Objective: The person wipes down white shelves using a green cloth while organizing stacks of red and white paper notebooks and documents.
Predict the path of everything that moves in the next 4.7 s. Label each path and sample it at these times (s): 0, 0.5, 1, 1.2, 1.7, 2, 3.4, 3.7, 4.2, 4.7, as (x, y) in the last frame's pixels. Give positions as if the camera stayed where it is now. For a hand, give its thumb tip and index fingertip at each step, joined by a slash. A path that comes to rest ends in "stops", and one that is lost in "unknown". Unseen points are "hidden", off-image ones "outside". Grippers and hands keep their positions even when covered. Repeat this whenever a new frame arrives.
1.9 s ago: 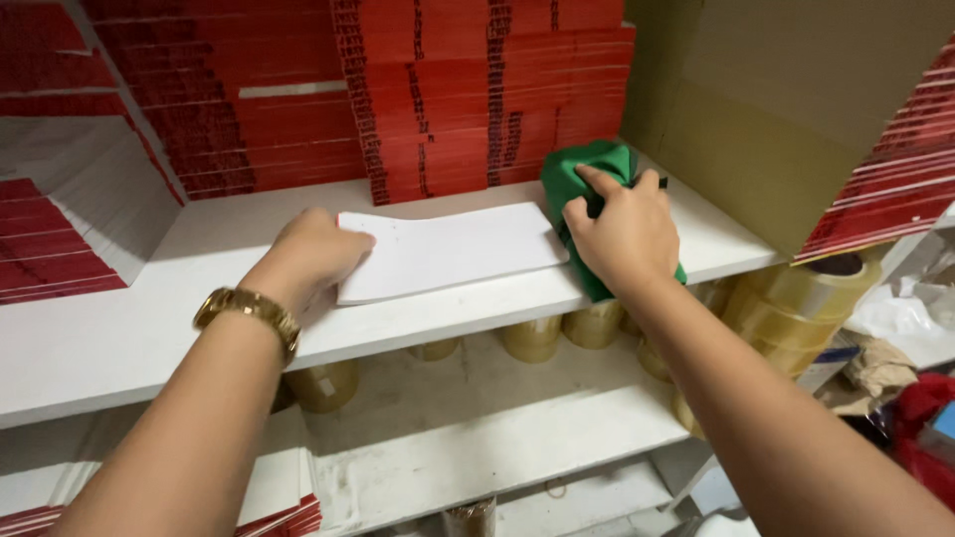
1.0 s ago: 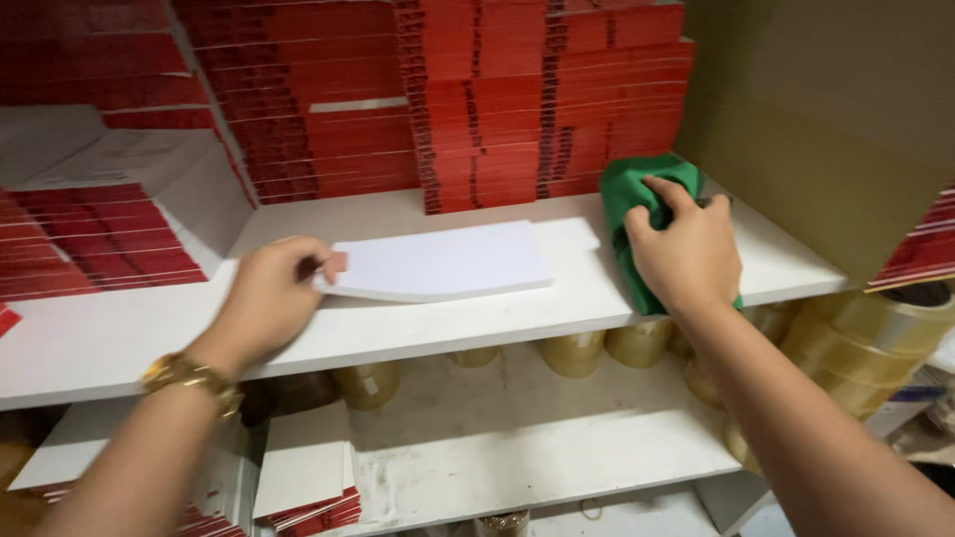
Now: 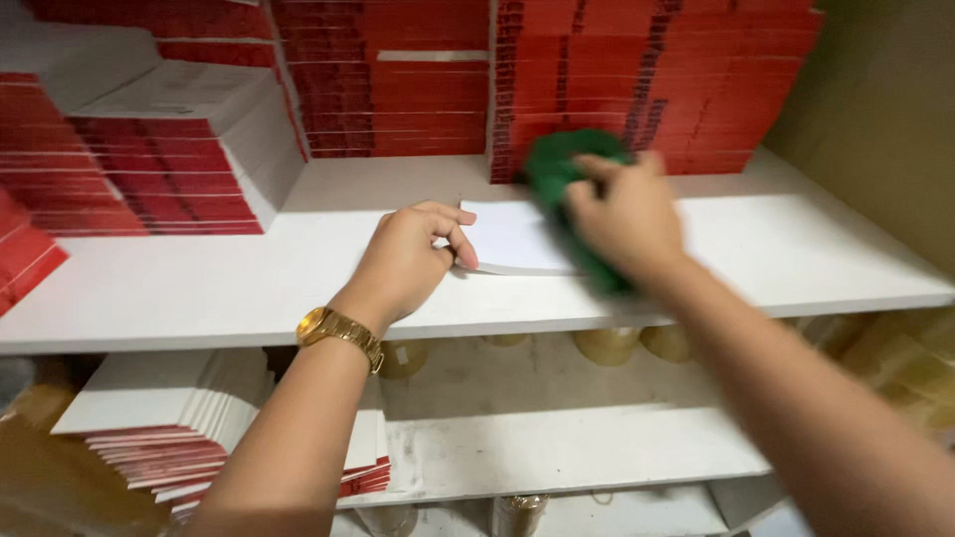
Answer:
green cloth: (575, 191) (670, 150) (658, 200) (785, 201) (802, 197) (788, 217) (815, 194) (817, 190) (809, 193) (807, 196)
long white paper pad: (522, 242) (561, 240) (558, 238) (587, 231) (719, 191) (941, 15) outside outside outside outside
left hand: (454, 257)/(471, 266) (432, 258)/(475, 272) (431, 259)/(471, 272) (443, 255)/(467, 254) (626, 95)/(628, 108) outside outside outside outside (760, 27)/outside
right hand: (577, 189)/(573, 164) (673, 155)/(673, 115) (670, 191)/(664, 157) (808, 192)/(798, 159) (812, 192)/(806, 166) (817, 186)/(820, 235) (836, 181)/(820, 154) (837, 181)/(822, 152) (833, 185)/(821, 156) (824, 186)/(823, 156)

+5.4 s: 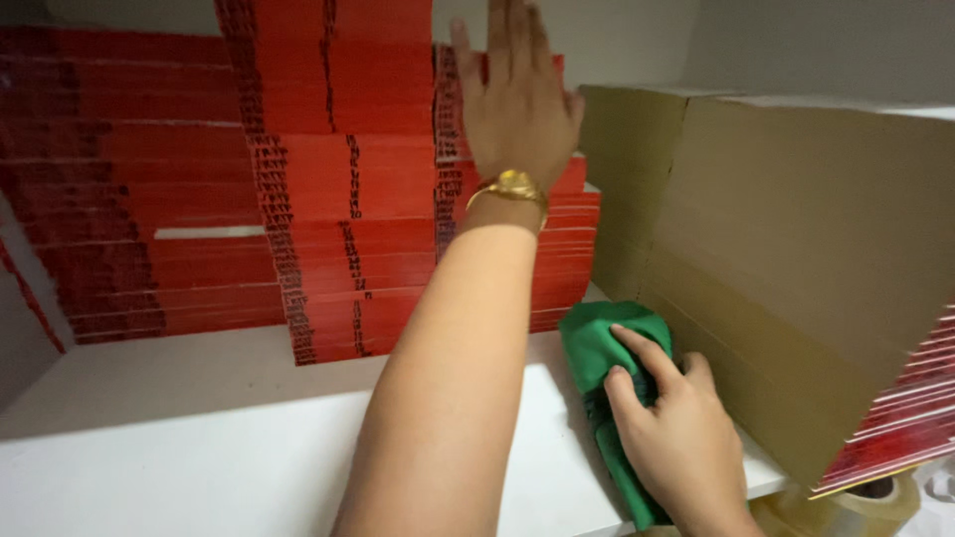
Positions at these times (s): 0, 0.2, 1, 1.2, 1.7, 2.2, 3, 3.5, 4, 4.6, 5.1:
green cloth: (609, 373) (610, 371) (631, 304) (602, 141) (605, 112) (601, 140) (654, 384) outside (185, 409) outside outside
left hand: (579, 85)/(533, 1) (569, 81)/(532, 8) (284, 24)/outside (265, 43)/(217, 32) (250, 47)/(221, 23) (251, 42)/(243, 13) (90, 270)/(167, 304) outside outside outside outside
right hand: (617, 373)/(616, 330) (619, 370)/(614, 329) (632, 306)/(652, 248) (600, 154)/(626, 86) (604, 109)/(625, 52) (585, 105)/(590, 62) (660, 369)/(650, 305) outside (150, 432)/(214, 362) outside outside

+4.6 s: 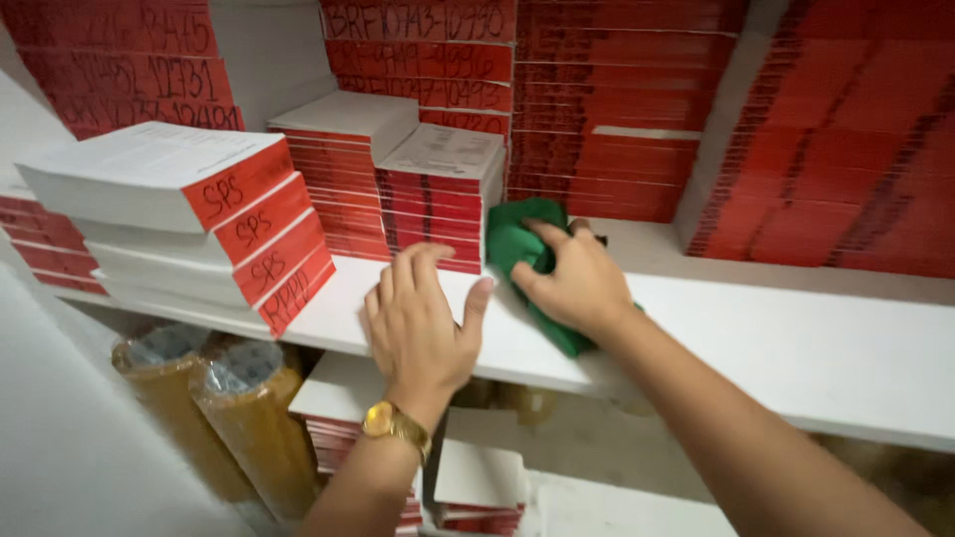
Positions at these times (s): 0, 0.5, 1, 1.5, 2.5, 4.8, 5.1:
green cloth: (525, 254) (693, 314) (847, 314) (374, 294) hidden hidden hidden
left hand: (489, 284)/(449, 256) (402, 305)/(401, 308) (372, 285)/(372, 278) (306, 295)/(332, 269) (485, 297)/(432, 257) (456, 464)/(439, 489) (427, 492)/(426, 492)
right hand: (511, 267)/(524, 225) (712, 375)/(700, 339) (824, 374)/(819, 318) (326, 346)/(341, 281) unknown

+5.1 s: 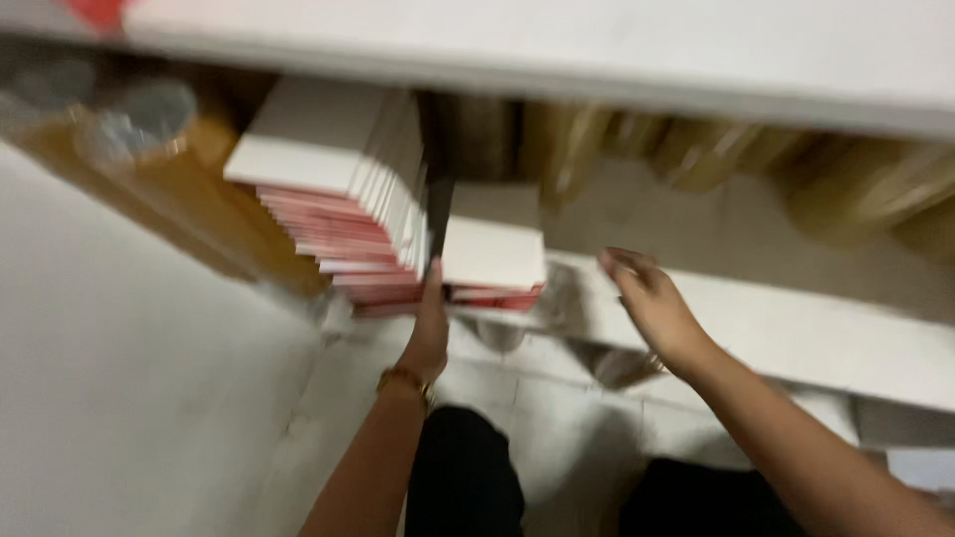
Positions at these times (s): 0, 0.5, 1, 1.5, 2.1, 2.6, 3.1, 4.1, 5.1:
short stack of red-spined notepads: (494, 251) (493, 245) (497, 290) (519, 375) hidden hidden hidden outside outside
small white notepad with red spine and tan cover: hidden (488, 231) (493, 282) (518, 369) hidden hidden hidden hidden outside
left hand: (433, 263)/(436, 263) (428, 251)/(443, 274) (427, 275)/(429, 311) (481, 390)/(489, 387) unknown
right hand: (604, 265)/(606, 250) (512, 212)/(525, 244) (506, 273)/(528, 288) (555, 376)/(550, 389) unknown

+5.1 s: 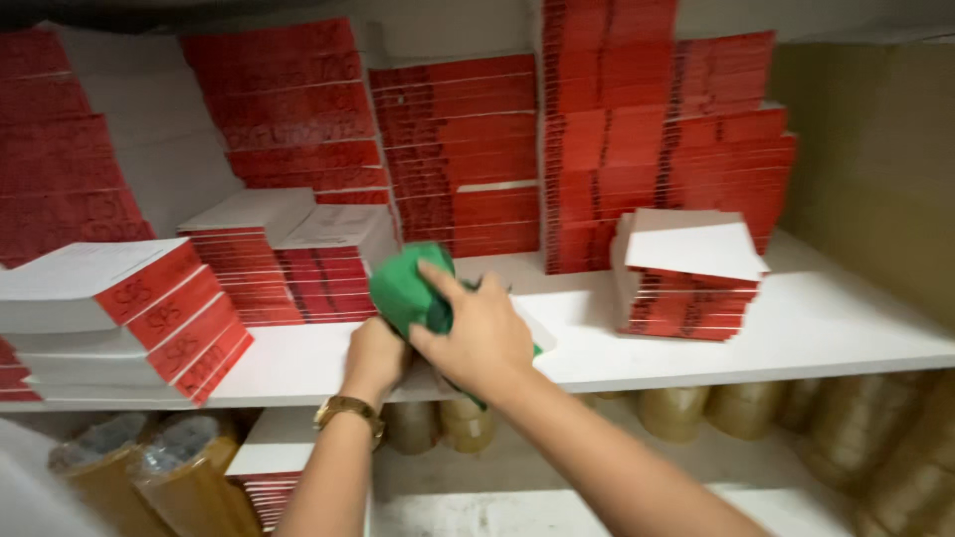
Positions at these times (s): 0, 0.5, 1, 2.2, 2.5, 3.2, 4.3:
green cloth: (415, 295) (504, 282) (546, 287) (421, 296) (504, 297) (496, 292) (564, 266)
small white notepad with red spine and tan cover: (534, 331) (464, 342) (478, 335) (515, 329) (453, 347) (457, 343) (437, 290)
left hand: (410, 329)/(410, 328) (422, 322)/(418, 327) (443, 348)/(410, 316) (410, 366)/(422, 362) (408, 364)/(436, 357) (412, 359)/(432, 348) (456, 314)/(458, 298)
right hand: (416, 328)/(433, 265) (495, 319)/(503, 275) (530, 309)/(553, 271) (414, 316)/(435, 264) (495, 318)/(509, 274) (488, 311)/(503, 271) (570, 264)/(591, 229)

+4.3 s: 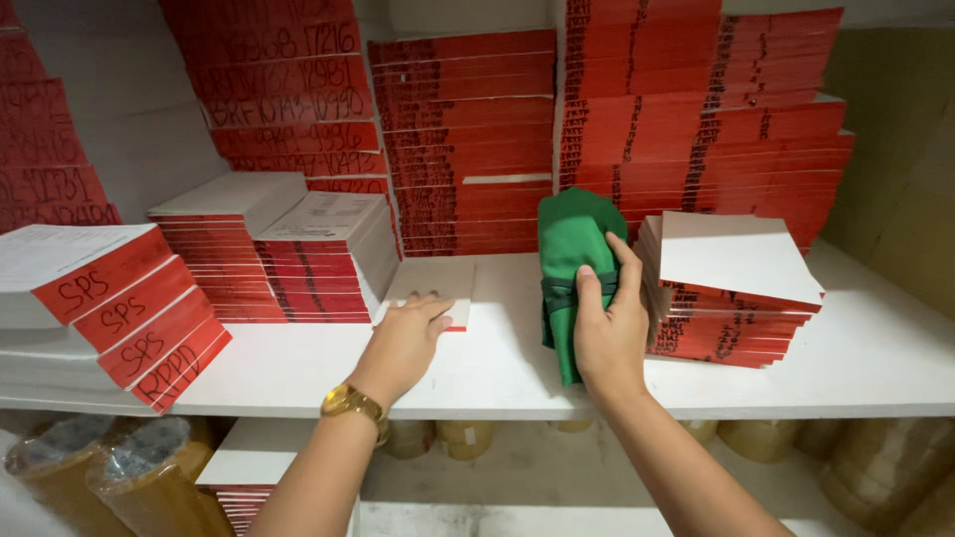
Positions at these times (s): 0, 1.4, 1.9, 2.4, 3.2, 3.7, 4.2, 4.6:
green cloth: (576, 272) (562, 276) (624, 272) (608, 263) (634, 272) (570, 303) (583, 306) (627, 291)
small white notepad with red spine and black printed cover: (737, 255) (737, 255) (737, 255) (761, 254) (545, 344) (529, 355) (540, 354) (554, 344)
left hand: (452, 319)/(456, 300) (460, 314)/(452, 285) (641, 302)/(634, 249) (695, 279)/(707, 282) (507, 357)/(501, 321) (514, 354)/(492, 335) (519, 349)/(492, 329) (541, 376)/(496, 330)
right hand: (583, 270)/(608, 231) (571, 276)/(595, 236) (587, 312)/(610, 270) (628, 322)/(644, 286) (636, 296)/(653, 233) (576, 313)/(576, 279) (586, 318)/(588, 285) (633, 309)/(642, 265)

